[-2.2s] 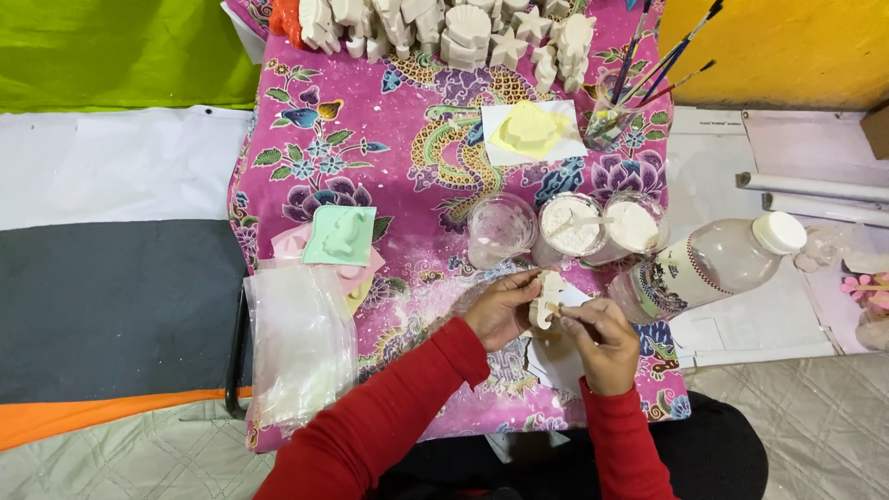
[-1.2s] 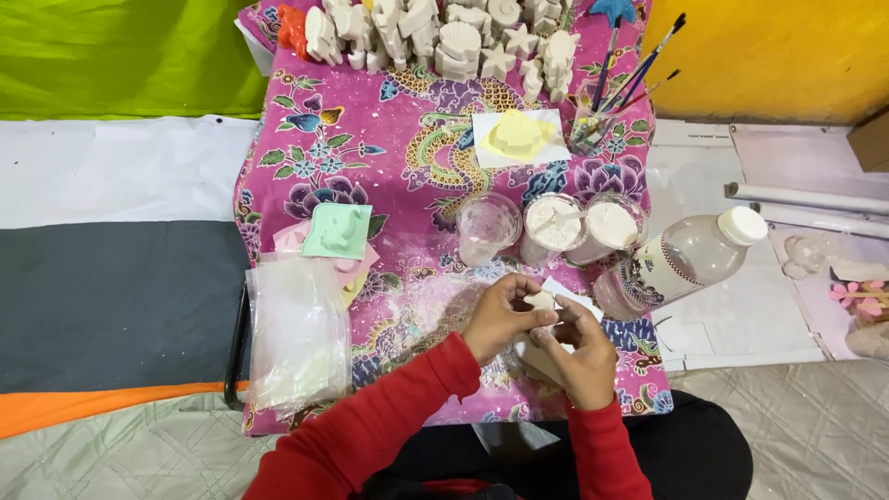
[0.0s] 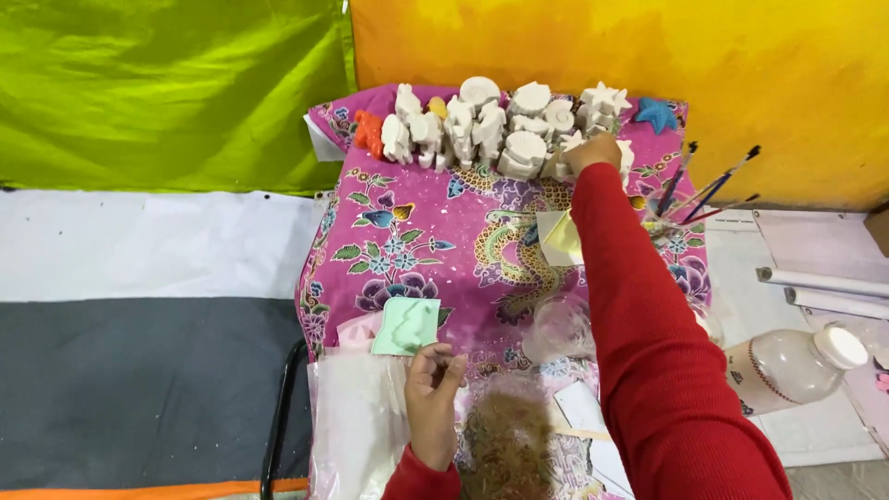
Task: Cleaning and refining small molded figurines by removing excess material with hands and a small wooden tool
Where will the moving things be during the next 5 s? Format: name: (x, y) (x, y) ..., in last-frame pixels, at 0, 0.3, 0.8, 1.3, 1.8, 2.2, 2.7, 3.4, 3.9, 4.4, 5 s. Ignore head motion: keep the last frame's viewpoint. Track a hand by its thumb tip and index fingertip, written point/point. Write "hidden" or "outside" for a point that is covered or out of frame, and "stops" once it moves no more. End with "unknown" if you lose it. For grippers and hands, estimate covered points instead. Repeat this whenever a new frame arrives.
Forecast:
stack of clear plastic bags: (358, 424) (358, 424) (358, 424) (358, 424) (358, 424) (358, 424) (358, 424) (354, 421) (368, 418) (380, 423) (369, 412)
left hand: (462, 356)/(451, 351) (468, 362)/(456, 353) (464, 363)/(455, 353) (464, 365)/(453, 356) (466, 364)/(455, 356) (467, 366)/(456, 357) (475, 365)/(471, 366) (396, 405)/(382, 393) (347, 423)/(325, 415) (360, 432)/(334, 409) (465, 371)/(463, 363)
right hand: (563, 158)/(577, 153) (566, 163)/(578, 144) (570, 178)/(587, 181) (573, 246)/(589, 208) (568, 256)/(572, 211) (567, 255)/(569, 211) (556, 249)/(579, 213) (482, 364)/(486, 363) (405, 429)/(401, 403) (442, 424)/(447, 415) (539, 433)/(563, 449)

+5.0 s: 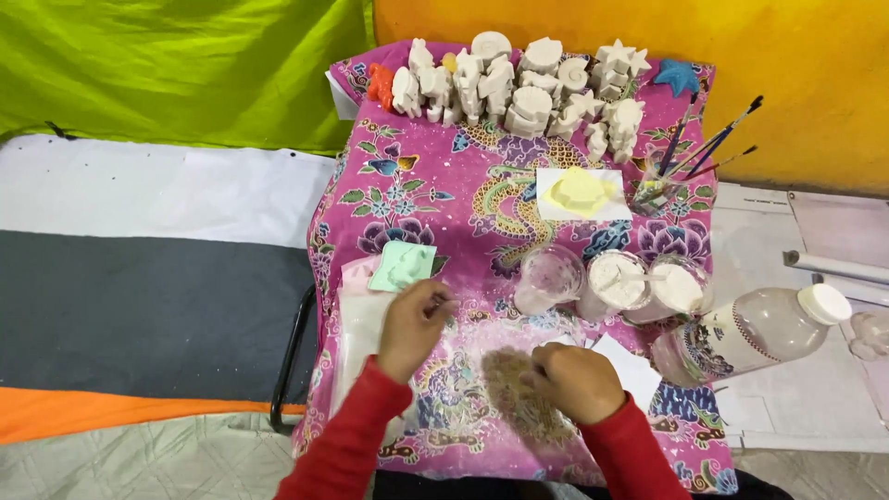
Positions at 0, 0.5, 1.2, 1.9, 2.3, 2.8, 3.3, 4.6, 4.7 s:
white plaster figurine: (435, 82) (435, 82) (427, 72) (439, 149) (473, 314) (493, 324) (508, 306) (525, 338) (522, 333)
left hand: (455, 308)/(454, 301) (468, 292)/(472, 296) (470, 290)/(469, 287) (468, 285)/(471, 283) (466, 313)/(484, 304) (492, 322)/(497, 307) (512, 301)/(513, 285) (521, 325)/(532, 316) (519, 320)/(530, 312)
right hand: (525, 373)/(546, 389) (497, 117)/(504, 112) (426, 101)/(427, 70) (442, 166)/(434, 145) (474, 333)/(467, 290) (563, 375)/(588, 350) (578, 365)/(586, 361) (546, 350)/(565, 318) (548, 352)/(565, 321)

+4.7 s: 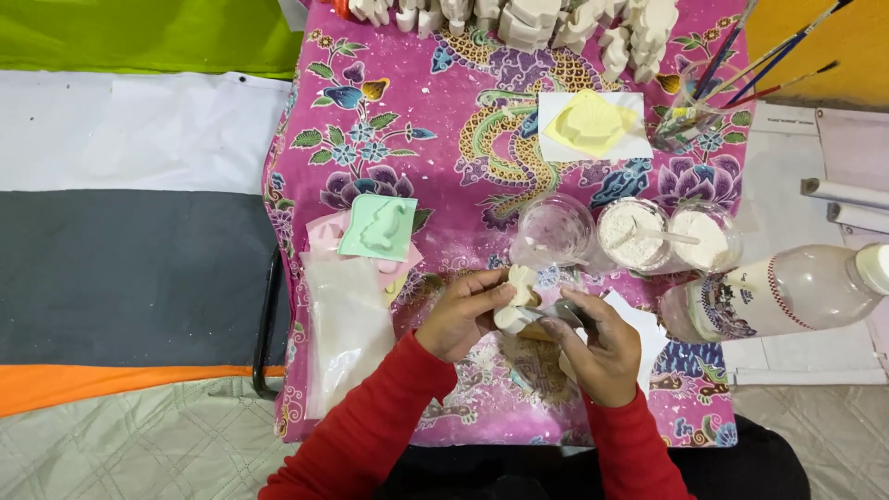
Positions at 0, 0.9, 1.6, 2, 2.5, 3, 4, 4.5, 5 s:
white plaster figurine: (517, 300) (507, 314) (516, 317) (517, 312) (522, 315) (519, 311) (524, 319) stops
small piece of sandpaper: (560, 312) (563, 302) (579, 318) (560, 308) (556, 322) (584, 322) (550, 314) (558, 315) (550, 309)
left hand: (514, 287)/(527, 274) (504, 301)/(526, 291) (513, 308)/(535, 295) (515, 304)/(536, 285) (518, 309)/(538, 291) (516, 302)/(537, 290) (527, 309)/(541, 290) stops
right hand: (546, 323)/(568, 290) (576, 295)/(589, 268) (566, 308)/(577, 313) (562, 323)/(563, 314) (539, 339)/(558, 323) (575, 321)/(576, 314) (563, 322)/(548, 308) (569, 317)/(558, 306) (570, 311)/(555, 300)

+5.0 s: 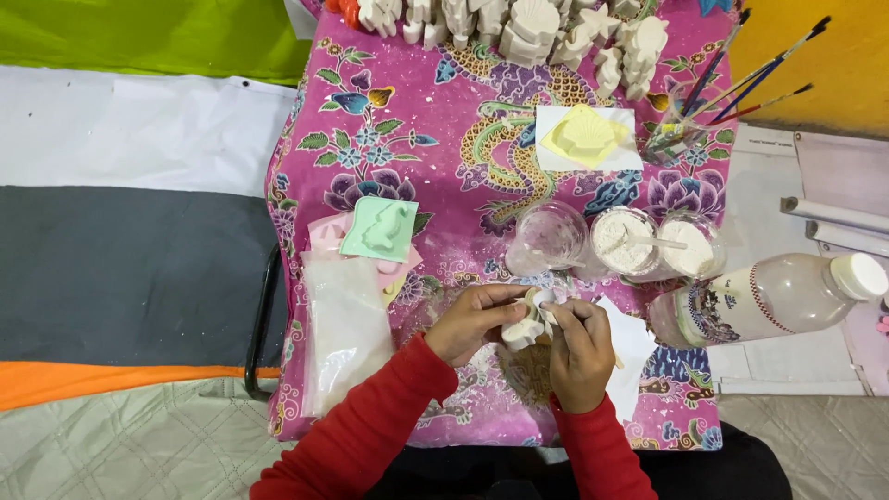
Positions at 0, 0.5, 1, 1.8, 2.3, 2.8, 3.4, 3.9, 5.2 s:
white plaster figurine: (525, 321) (524, 327) (521, 339) (526, 342) (525, 342) (525, 341) (523, 339) (522, 337) (513, 303)
small piece of sandpaper: (547, 311) (560, 323) (566, 334) (570, 339) (570, 338) (574, 344) (571, 343) (564, 332) (530, 329)
left hand: (528, 310)/(541, 292) (528, 318)/(542, 301) (524, 331)/(540, 317) (531, 336)/(548, 322) (529, 336)/(547, 328) (529, 336)/(548, 323) (527, 331)/(548, 321) (528, 333)/(539, 321) (519, 296)/(523, 270)
right hand: (566, 314)/(553, 302) (563, 321)/(560, 308) (563, 338)/(555, 322) (561, 341)/(560, 322) (560, 341)/(561, 323) (567, 350)/(562, 331) (573, 350)/(562, 331) (564, 337)/(562, 322) (544, 331)/(529, 319)

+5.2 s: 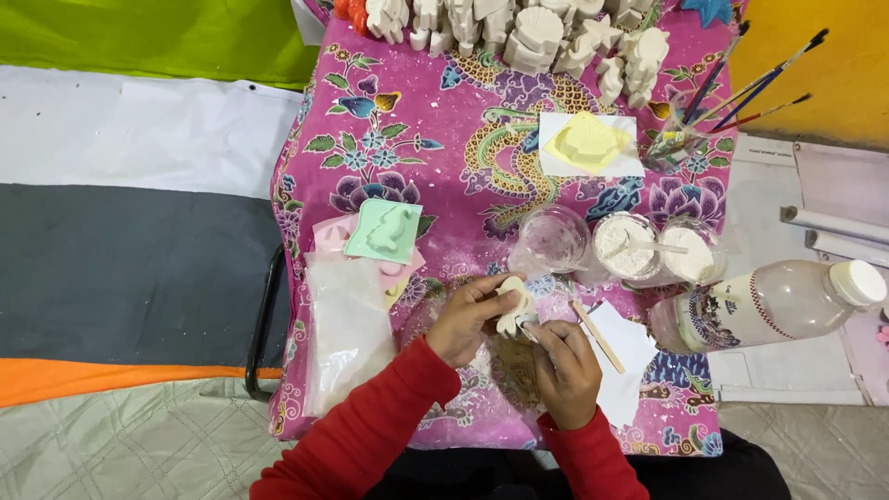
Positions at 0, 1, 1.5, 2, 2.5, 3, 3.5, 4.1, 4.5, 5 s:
small piece of sandpaper: (531, 332) (529, 330) (525, 319) (532, 324) (547, 335) (540, 334) (535, 334) (556, 303) (554, 308) (552, 298)
right hand: (544, 334)/(529, 321) (542, 332)/(533, 320) (537, 322)/(526, 312) (545, 330)/(537, 322) (542, 332)/(542, 317) (533, 329)/(535, 314) (530, 324)/(527, 316) (546, 300)/(559, 294) (543, 305)/(554, 296) (544, 288)/(555, 281)

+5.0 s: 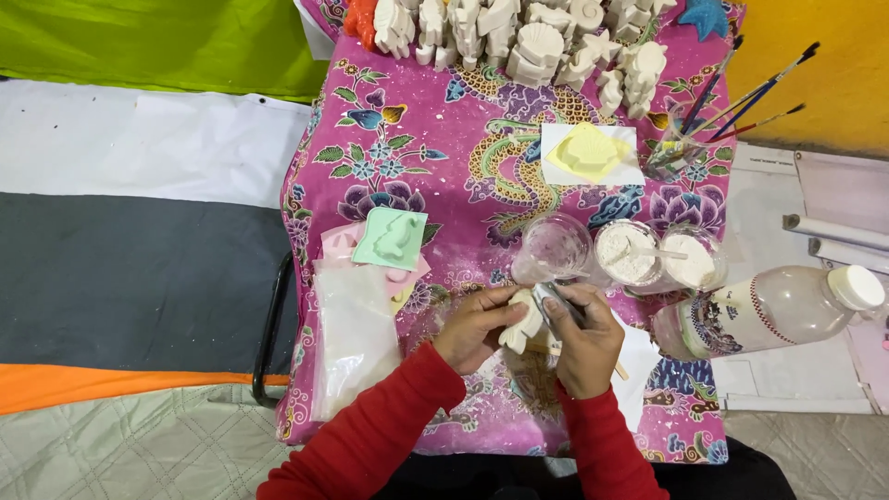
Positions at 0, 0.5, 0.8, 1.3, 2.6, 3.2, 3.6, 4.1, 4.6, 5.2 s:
small piece of sandpaper: (556, 304) (554, 317) (559, 307) (558, 319) (564, 320) (571, 326) (571, 324) (576, 319) (565, 332) (570, 323)
left hand: (526, 306)/(534, 287) (527, 309)/(540, 295) (530, 319)/(541, 302) (526, 317)/(541, 295) (527, 326)/(526, 301) (535, 337)/(523, 305) (536, 335)/(522, 305) (536, 336)/(525, 305) (527, 336)/(532, 307) (525, 338)/(516, 308)
right hand: (548, 294)/(559, 287) (548, 323)/(555, 315) (552, 310)/(558, 301) (551, 325)/(556, 308) (554, 320)/(557, 304) (561, 321)/(567, 311) (562, 319)/(569, 306) (564, 316)/(572, 302) (564, 340)/(564, 330) (565, 330)/(565, 318)

